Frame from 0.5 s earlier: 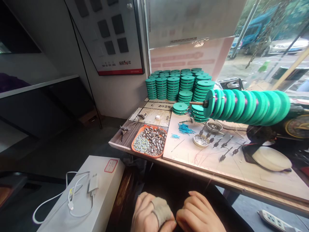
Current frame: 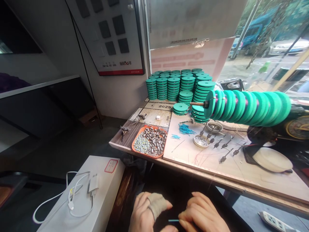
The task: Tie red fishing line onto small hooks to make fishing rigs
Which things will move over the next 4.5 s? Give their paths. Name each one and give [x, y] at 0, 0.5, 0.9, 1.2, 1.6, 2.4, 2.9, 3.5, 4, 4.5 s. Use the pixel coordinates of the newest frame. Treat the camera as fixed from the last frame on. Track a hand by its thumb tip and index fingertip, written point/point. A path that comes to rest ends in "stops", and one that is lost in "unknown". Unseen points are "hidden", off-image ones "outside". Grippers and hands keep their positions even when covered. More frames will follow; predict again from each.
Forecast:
thin blue plastic pin: hidden [175, 215] [177, 198] [179, 197] [180, 185] [176, 186] hidden hidden hidden hidden
small metal sinker: hidden hidden hidden hidden [157, 149] [170, 181] hidden hidden hidden hidden

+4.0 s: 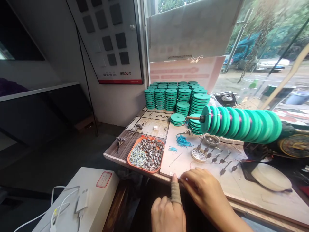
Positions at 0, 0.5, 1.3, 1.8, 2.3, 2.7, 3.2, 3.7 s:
right hand: [183, 176]/[183, 183] [196, 180]/[195, 189] [223, 185]/[227, 198] [223, 185]/[225, 198] [229, 196]/[225, 207] [225, 197]/[220, 208] [222, 196]/[224, 206] [222, 197]/[221, 208]

